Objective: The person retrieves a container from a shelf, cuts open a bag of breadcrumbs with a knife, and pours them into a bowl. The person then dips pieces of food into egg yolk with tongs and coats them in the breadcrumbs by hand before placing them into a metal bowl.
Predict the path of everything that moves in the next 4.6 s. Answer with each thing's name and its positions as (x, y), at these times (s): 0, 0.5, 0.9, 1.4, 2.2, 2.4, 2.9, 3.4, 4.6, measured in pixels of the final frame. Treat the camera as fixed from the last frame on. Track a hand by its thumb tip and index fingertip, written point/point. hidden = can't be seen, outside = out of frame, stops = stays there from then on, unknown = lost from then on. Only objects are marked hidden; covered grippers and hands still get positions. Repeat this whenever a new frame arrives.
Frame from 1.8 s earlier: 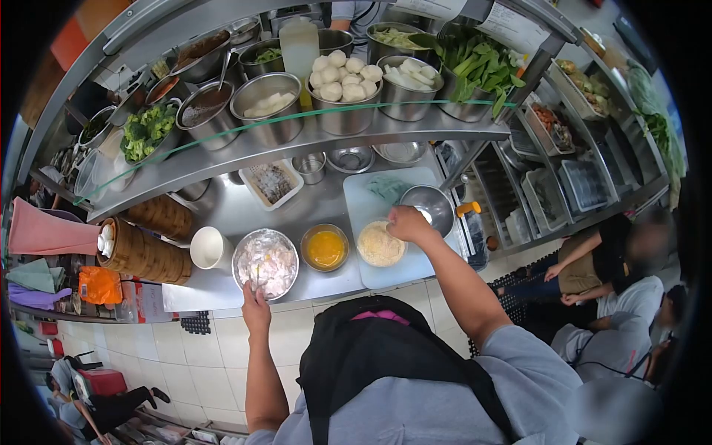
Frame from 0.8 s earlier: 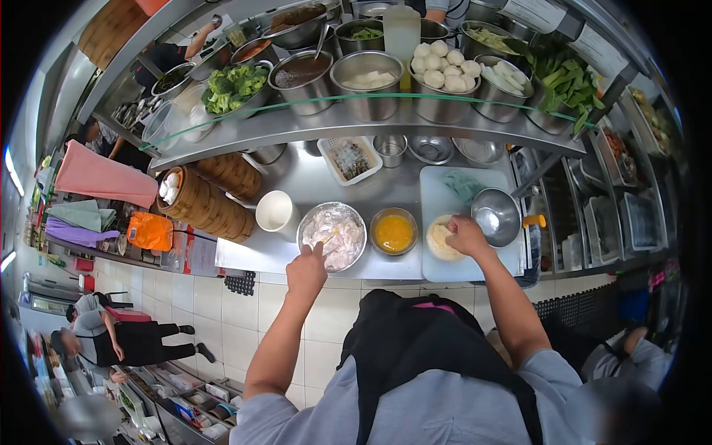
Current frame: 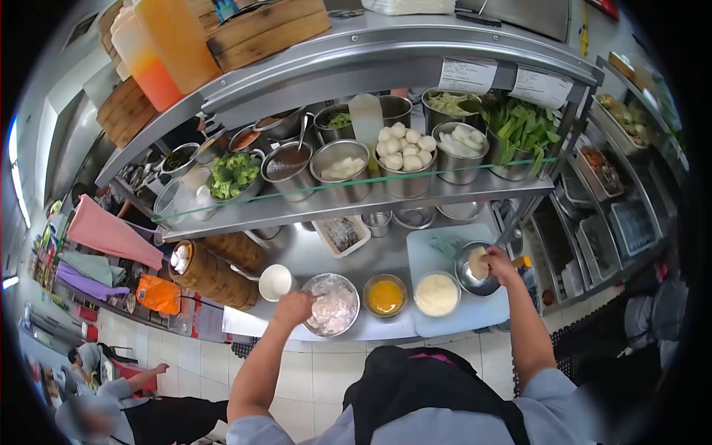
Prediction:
small metal tongs: (316, 296) (318, 280) (378, 305) (374, 294) (369, 285) (373, 289) (367, 291) (352, 276) (422, 290)
piece of meat: hidden (338, 282) (386, 295) (386, 292) (382, 280) (385, 285) (380, 284) (375, 268) (441, 293)
left hand: (311, 299)/(305, 298) (314, 283)/(312, 284) (376, 311)/(374, 311) (374, 294)/(370, 293) (366, 288)/(363, 289) (369, 290)/(367, 291) (365, 293)/(362, 293) (350, 280)/(346, 278) (417, 290)/(412, 293)
right hand: (481, 256)/(484, 253) (482, 266)/(486, 257) (483, 274)/(484, 267) (452, 291)/(450, 279) (436, 300)/(429, 282) (433, 303)/(426, 286) (439, 291)/(440, 279) (446, 294)/(444, 285) (456, 270)/(454, 262)

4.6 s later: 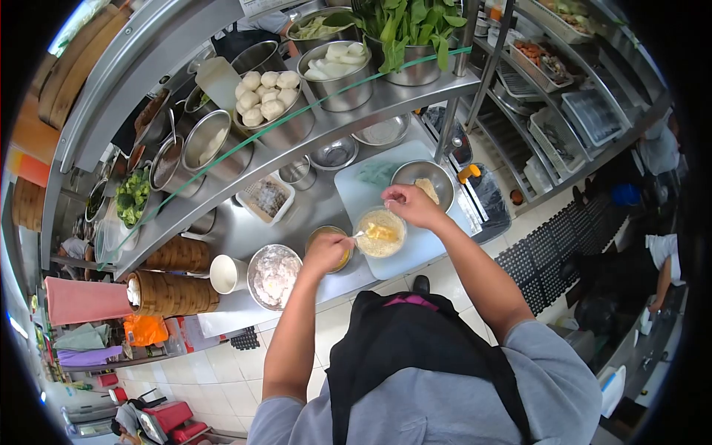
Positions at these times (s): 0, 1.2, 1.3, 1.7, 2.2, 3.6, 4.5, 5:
small metal tongs: (357, 236) (269, 288) stops
left hand: (350, 238)/(348, 242) (274, 294)/(268, 296) stops
right hand: (387, 203)/(384, 195) (379, 228)/(376, 220) (372, 221)/(374, 217) (371, 234)/(374, 234) (375, 237)/(373, 219) (381, 238)/(377, 221) (373, 235)/(376, 234) (377, 235)/(374, 222)

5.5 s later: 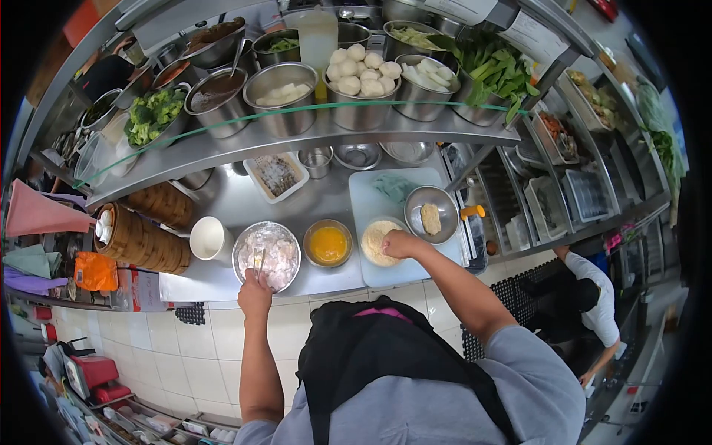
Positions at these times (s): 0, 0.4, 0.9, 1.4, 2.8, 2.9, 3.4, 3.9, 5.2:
small metal tongs: (258, 263) (258, 262) (258, 262) (259, 262) (258, 263) (258, 262) (258, 262) (245, 268) (242, 237)
piece of meat: hidden hidden (383, 243) hidden hidden (379, 241) (416, 211) (422, 220) (416, 218)
left hand: (262, 272)/(254, 273) (263, 272)/(253, 272) (263, 272)/(254, 273) (263, 273)/(254, 272) (263, 272)/(254, 272) (263, 272)/(254, 272) (263, 273)/(254, 272) (244, 276)/(236, 274) (238, 240)/(243, 248)
right hand: (383, 248)/(387, 247) (378, 249)/(381, 243) (390, 229)/(392, 219) (375, 238)/(378, 237) (385, 244)/(387, 229) (389, 240)/(392, 226) (417, 206)/(414, 202) (429, 205)/(428, 208) (402, 234)/(402, 235)

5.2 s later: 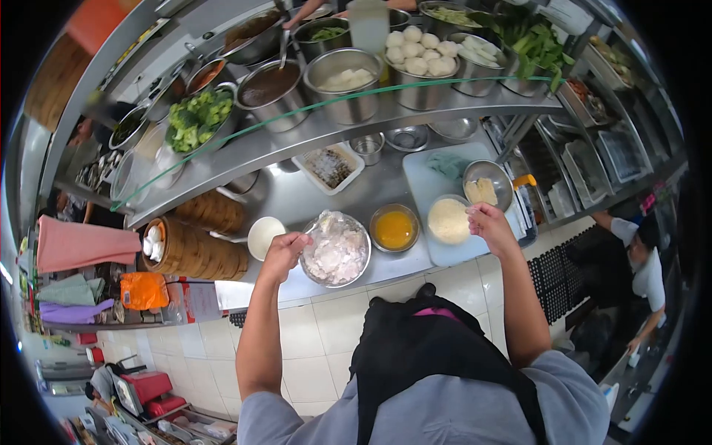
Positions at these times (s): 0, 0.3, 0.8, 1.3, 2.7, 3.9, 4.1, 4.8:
small metal tongs: (310, 231) (377, 227) (397, 238) (390, 221) (382, 223) (441, 222) (429, 214) (363, 253)
piece of meat: (329, 222) (387, 218) (397, 235) (394, 215) (392, 212) (451, 223) stops
left hand: (307, 235)/(312, 242) (375, 227)/(369, 227) (399, 239)/(389, 244) (389, 223)/(382, 227) (383, 227)/(379, 229) (438, 224)/(425, 225) (431, 224)/(416, 222) (366, 259)/(357, 256)
right hand: (470, 209)/(470, 210) (471, 202)/(470, 203) (470, 211)/(467, 210) (453, 227)/(442, 214) (462, 209)/(458, 204) (479, 194)/(474, 190) (470, 203)/(465, 197) (453, 220)/(446, 207)

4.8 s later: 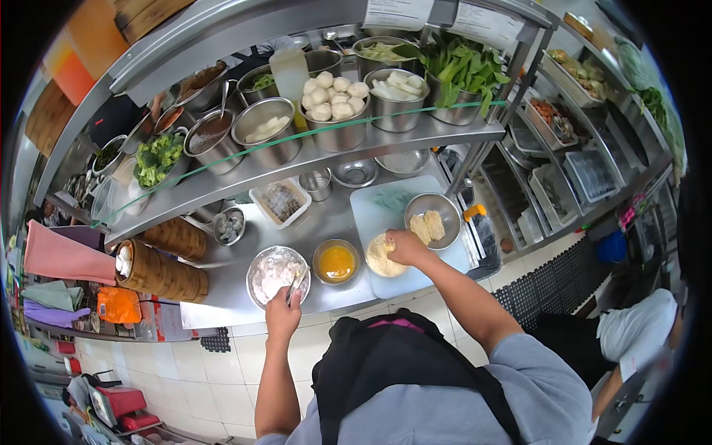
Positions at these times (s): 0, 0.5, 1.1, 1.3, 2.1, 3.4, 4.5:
small metal tongs: (296, 284) (282, 287) stops
left hand: (298, 289)/(292, 286) (285, 293)/(281, 292) (283, 292)/(279, 292) (284, 291)/(280, 291) (284, 290)/(279, 289) stops
right hand: (392, 253)/(385, 241) (383, 250)/(384, 250) (388, 247)/(386, 242) (386, 256)/(382, 243) (378, 254)/(380, 255) (388, 247)/(388, 244) (380, 252)/(383, 253)

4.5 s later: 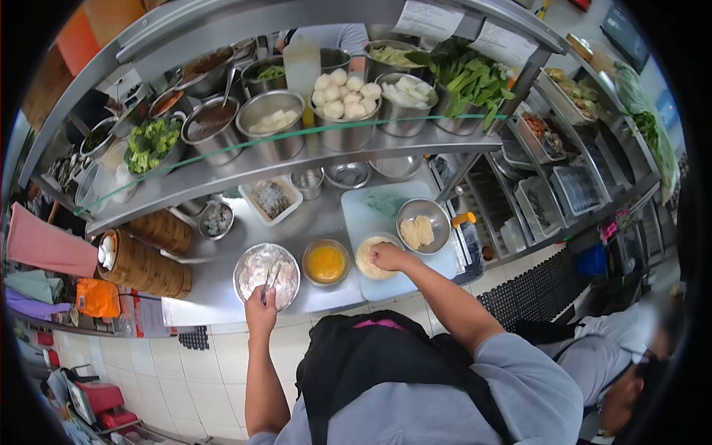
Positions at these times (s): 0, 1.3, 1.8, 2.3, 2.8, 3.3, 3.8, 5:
small metal tongs: (269, 283) (271, 281) (270, 281) (268, 285) (272, 284) (271, 287) (268, 284) (284, 288)
piece of meat: hidden hidden hidden hidden hidden (372, 256) (409, 227) (415, 224)
right hand: (371, 255)/(373, 255) (380, 253)/(380, 245) (384, 251)/(384, 241) (380, 252)/(381, 241) (370, 248)/(370, 250) (376, 254)/(382, 241) (407, 223)/(407, 221) (395, 241)/(394, 242)

